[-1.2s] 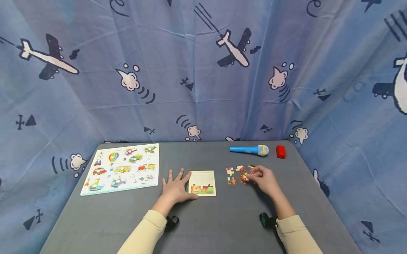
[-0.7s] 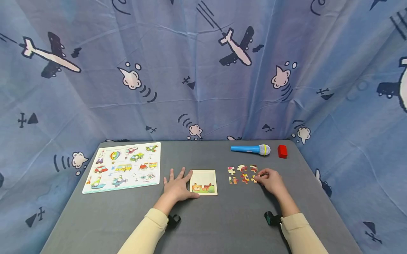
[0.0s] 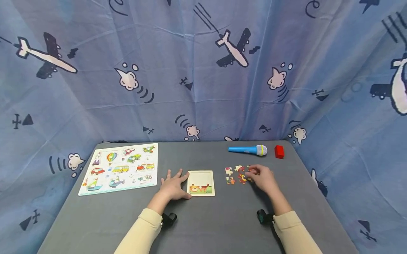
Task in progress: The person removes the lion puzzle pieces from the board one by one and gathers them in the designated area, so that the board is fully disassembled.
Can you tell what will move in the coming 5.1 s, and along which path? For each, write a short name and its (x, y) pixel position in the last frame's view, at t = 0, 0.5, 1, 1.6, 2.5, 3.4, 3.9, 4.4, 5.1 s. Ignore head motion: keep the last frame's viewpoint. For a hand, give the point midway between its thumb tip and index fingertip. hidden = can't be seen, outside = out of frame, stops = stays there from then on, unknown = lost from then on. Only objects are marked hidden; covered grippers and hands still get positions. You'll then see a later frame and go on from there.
yellow-orange corner jigsaw piece: (194, 189) (194, 189) (194, 189) (193, 189) (194, 188) (216, 187) (232, 191) stops
right hand: (254, 170) (231, 171) (215, 175) (200, 185) (200, 187) (223, 185) (239, 188) (239, 187) (214, 184)

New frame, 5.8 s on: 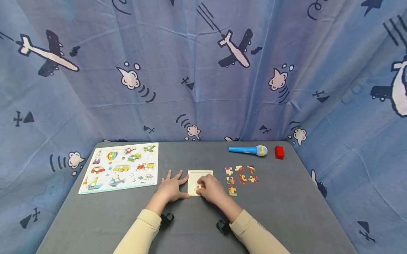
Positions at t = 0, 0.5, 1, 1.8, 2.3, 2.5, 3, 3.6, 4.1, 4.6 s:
orange and green edge jigsaw piece: (200, 189) (199, 188) (201, 186) (225, 183) (241, 187) (245, 189) stops
right hand: (204, 188) (205, 189) (207, 185) (232, 180) (247, 183) (252, 186) (252, 185) (239, 178) (219, 183) (212, 188)

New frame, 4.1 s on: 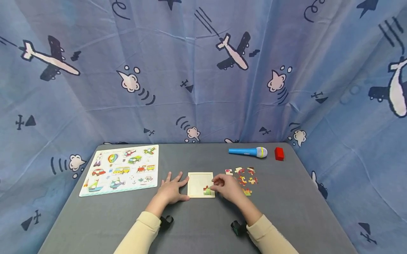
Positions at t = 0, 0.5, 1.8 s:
right hand: (218, 184) (211, 190) unknown

